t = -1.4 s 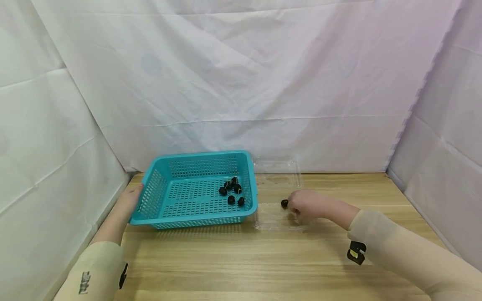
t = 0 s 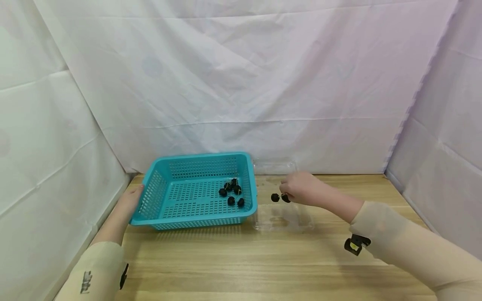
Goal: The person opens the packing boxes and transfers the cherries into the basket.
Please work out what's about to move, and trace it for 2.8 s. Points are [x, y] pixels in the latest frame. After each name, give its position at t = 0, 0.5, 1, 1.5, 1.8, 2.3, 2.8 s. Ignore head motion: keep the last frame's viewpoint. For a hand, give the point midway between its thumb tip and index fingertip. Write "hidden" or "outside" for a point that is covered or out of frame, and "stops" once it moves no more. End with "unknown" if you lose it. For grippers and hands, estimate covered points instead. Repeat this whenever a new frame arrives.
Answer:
pair of dark cherries on joined stems: [280, 197] [274, 192] [266, 187] [254, 185] [249, 183] [240, 187] [230, 186]
right hand: [290, 194] [285, 187] [276, 182] [262, 178] [257, 177] [246, 181] [236, 181]

